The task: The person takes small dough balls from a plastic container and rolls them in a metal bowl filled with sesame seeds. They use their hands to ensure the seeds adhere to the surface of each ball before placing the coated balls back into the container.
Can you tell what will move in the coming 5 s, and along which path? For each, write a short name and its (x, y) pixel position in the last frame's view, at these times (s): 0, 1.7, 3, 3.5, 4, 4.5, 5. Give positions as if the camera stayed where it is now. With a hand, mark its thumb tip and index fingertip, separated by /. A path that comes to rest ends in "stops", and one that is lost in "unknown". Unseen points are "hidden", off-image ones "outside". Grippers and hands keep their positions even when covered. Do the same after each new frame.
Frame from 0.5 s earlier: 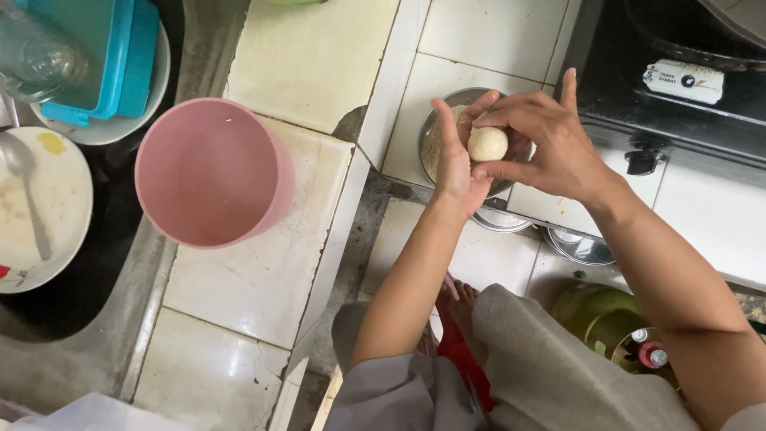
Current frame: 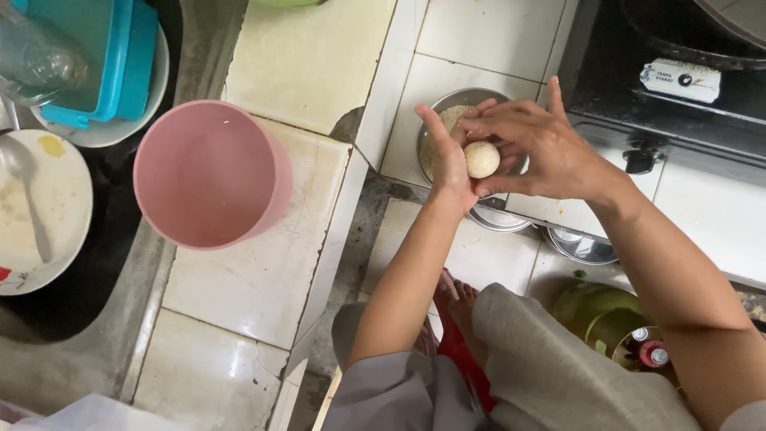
left hand: (415, 108)/(493, 101) (433, 126)/(484, 125) (403, 102)/(445, 102) (400, 112)/(475, 124) (378, 122)/(443, 104) (402, 127)/(452, 102) (423, 127)/(470, 131)
right hand: (483, 194)/(467, 128) (751, 9)/outside (487, 164)/(461, 145) (500, 148)/(480, 121) (493, 163)/(480, 139) (504, 164)/(477, 146) (494, 169)/(468, 153)

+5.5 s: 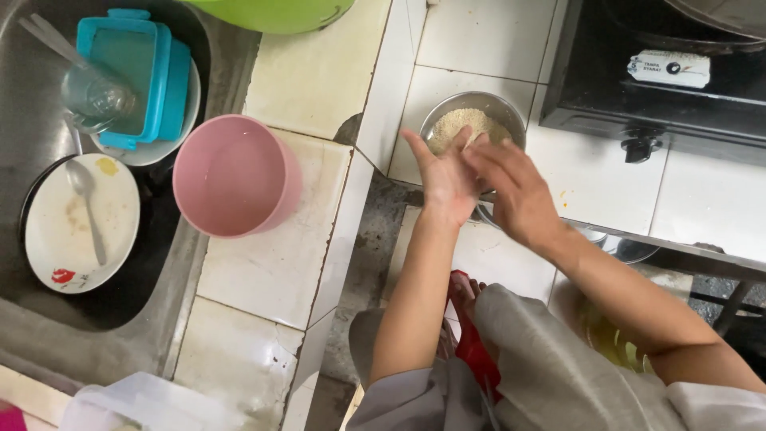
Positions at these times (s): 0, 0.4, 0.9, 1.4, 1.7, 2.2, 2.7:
left hand: (398, 133)/(471, 127) (384, 141)/(459, 114) (356, 218)/(433, 162) outside outside outside outside
right hand: (501, 176)/(467, 157) (488, 166)/(469, 150) (489, 199)/(461, 166) (306, 341)/(252, 298) outside outside outside

